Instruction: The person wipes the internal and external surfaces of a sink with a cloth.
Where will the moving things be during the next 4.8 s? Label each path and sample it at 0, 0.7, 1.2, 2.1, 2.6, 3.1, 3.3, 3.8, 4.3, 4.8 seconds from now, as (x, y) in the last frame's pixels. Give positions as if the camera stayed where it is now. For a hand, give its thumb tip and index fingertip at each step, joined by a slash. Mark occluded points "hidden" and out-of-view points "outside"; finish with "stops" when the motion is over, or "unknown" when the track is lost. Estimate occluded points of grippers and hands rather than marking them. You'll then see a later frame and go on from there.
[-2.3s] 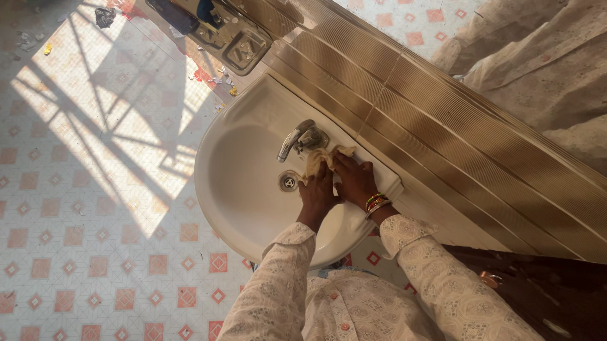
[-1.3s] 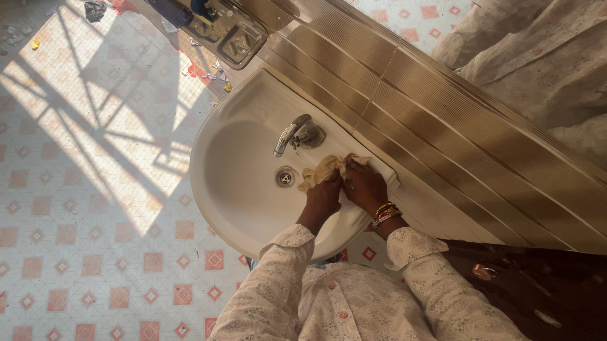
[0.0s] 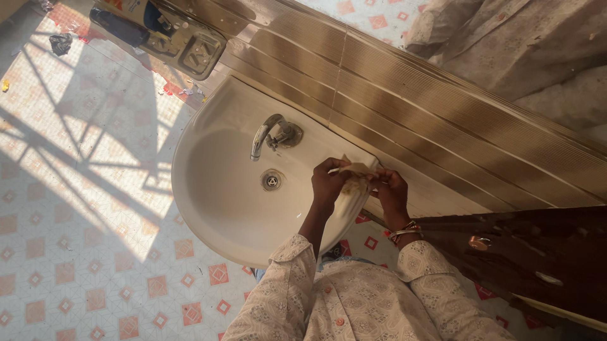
beige cleaning cloth: (357, 174) (365, 170) (369, 165) (368, 167) (368, 167) (360, 174) (359, 173) (358, 174) (368, 172) (355, 178)
left hand: (350, 174)/(347, 168) (351, 175)/(346, 172) (354, 164)/(359, 162) (353, 184)/(356, 173) (350, 167)/(354, 168) (343, 177)/(346, 178) (346, 183)/(347, 182) (342, 179)/(346, 179) (354, 175)/(359, 171) (341, 189)/(344, 187)
right hand: (370, 177)/(374, 172) (378, 172)/(383, 169) (374, 175)/(380, 168) (376, 171)/(382, 170) (372, 175)/(377, 170) (373, 185)/(374, 179) (372, 181)/(376, 174) (368, 182)/(372, 177) (374, 193)/(375, 188) (369, 189)/(365, 181)

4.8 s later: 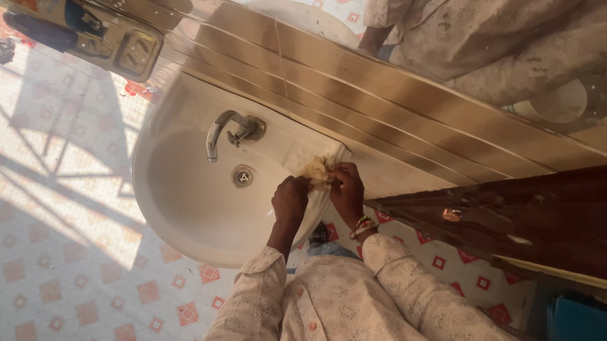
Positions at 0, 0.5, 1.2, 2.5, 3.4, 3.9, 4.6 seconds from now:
beige cleaning cloth: (321, 171) (322, 180) (297, 196) (285, 218) (291, 212) (294, 215) (298, 212)
left hand: (308, 185)/(311, 182) (308, 193)/(308, 193) (289, 214)/(287, 209) (275, 231)/(276, 230) (286, 226)/(280, 220) (288, 230)/(287, 226) (289, 226)/(285, 220)
right hand: (337, 180)/(332, 174) (342, 184)/(339, 178) (309, 196)/(315, 188) (295, 224)/(294, 217) (303, 219)/(299, 210) (309, 221)/(304, 211) (303, 224)/(306, 208)

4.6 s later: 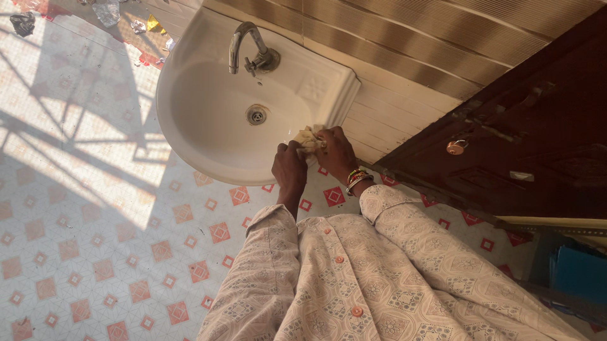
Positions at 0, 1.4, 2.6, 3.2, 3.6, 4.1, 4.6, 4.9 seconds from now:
beige cleaning cloth: (311, 139) (325, 129) (327, 125) (330, 124) (330, 122) (334, 117) stops
left hand: (303, 154)/(299, 147) (333, 161)/(316, 126) (333, 156)/(318, 122) (331, 157)/(322, 117) (341, 155)/(321, 117) (342, 152)/(323, 113) stops
right hand: (317, 151)/(319, 134) (336, 140)/(337, 126) (336, 135)/(343, 127) (340, 132)/(346, 128) (338, 130)/(345, 125) (339, 125)/(346, 122) (341, 123)/(348, 118) (342, 122)/(351, 117)

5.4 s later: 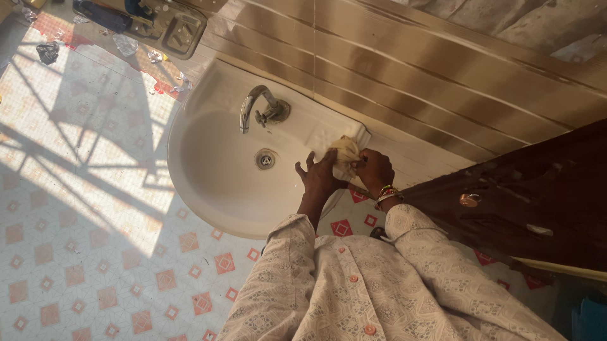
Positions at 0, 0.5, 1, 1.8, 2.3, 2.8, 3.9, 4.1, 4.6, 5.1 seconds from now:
beige cleaning cloth: (346, 153) (346, 151) (351, 145) (349, 135) (344, 146) (334, 172) (302, 206) (307, 201) (299, 208) (296, 214)
left hand: (351, 191)/(335, 154) (349, 185)/(335, 149) (353, 183)/(338, 144) (352, 174)/(335, 131) (349, 189)/(334, 152) (330, 199)/(326, 177) (295, 216)/(296, 217) (302, 217)/(301, 217) (297, 219)/(294, 208) (284, 223)/(279, 214)
right hand: (352, 163)/(359, 161) (352, 160)/(360, 157) (357, 153)/(364, 153) (361, 148)/(362, 133) (355, 159)/(358, 143) (346, 180)/(353, 170) (316, 208)/(308, 197) (320, 204)/(316, 192) (311, 217)/(302, 195) (307, 212)/(300, 203)

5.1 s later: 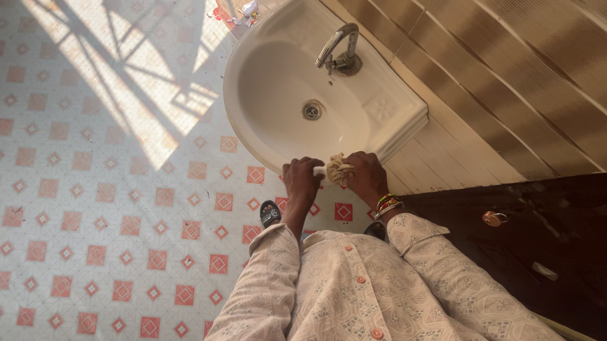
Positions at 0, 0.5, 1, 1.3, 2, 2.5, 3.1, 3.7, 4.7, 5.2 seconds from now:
beige cleaning cloth: (338, 170) (327, 172) (328, 176) (314, 179) (318, 180) (304, 180) (293, 174) (291, 175) (286, 171) (285, 171)
left hand: (322, 175)/(321, 164) (291, 175)/(286, 161) (289, 175)/(280, 161) (288, 174)/(276, 159) (291, 177)/(271, 160) (273, 173)/(254, 159) (265, 165)/(253, 153) (266, 168)/(249, 150) (265, 164)/(247, 146) (263, 161)/(250, 146)
right hand: (349, 172)/(345, 162) (333, 174)/(329, 168) (327, 180)/(331, 171) (316, 183)/(315, 174) (320, 180)/(318, 172) (307, 182)/(301, 171) (296, 179)/(292, 163) (295, 177)/(292, 166) (290, 174)/(285, 161) (290, 171)/(282, 163)

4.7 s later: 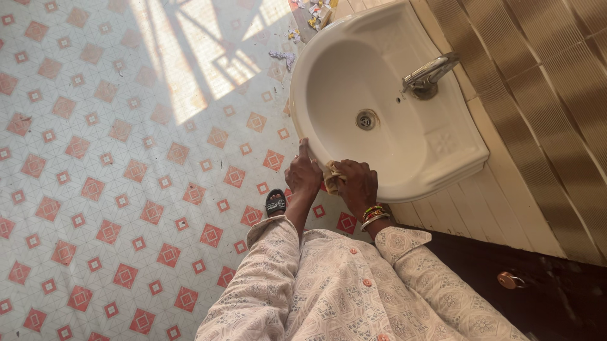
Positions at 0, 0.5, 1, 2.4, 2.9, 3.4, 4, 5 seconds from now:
beige cleaning cloth: (333, 176) (332, 176) (335, 178) (327, 167) (325, 165) (323, 162) stops
left hand: (314, 161)/(302, 137) (312, 157)/(304, 138) (312, 157)/(300, 137) (321, 154)/(333, 150) (318, 152)/(325, 148) (316, 151)/(322, 143) (308, 146)/(316, 142) (306, 150)/(309, 150)
right hand: (336, 180)/(336, 166) (336, 178)/(332, 166) (341, 179)/(340, 168) (329, 171)/(333, 162) (325, 174)/(334, 159) (323, 171)/(333, 153) (327, 169)/(333, 156) (320, 170)/(324, 155)

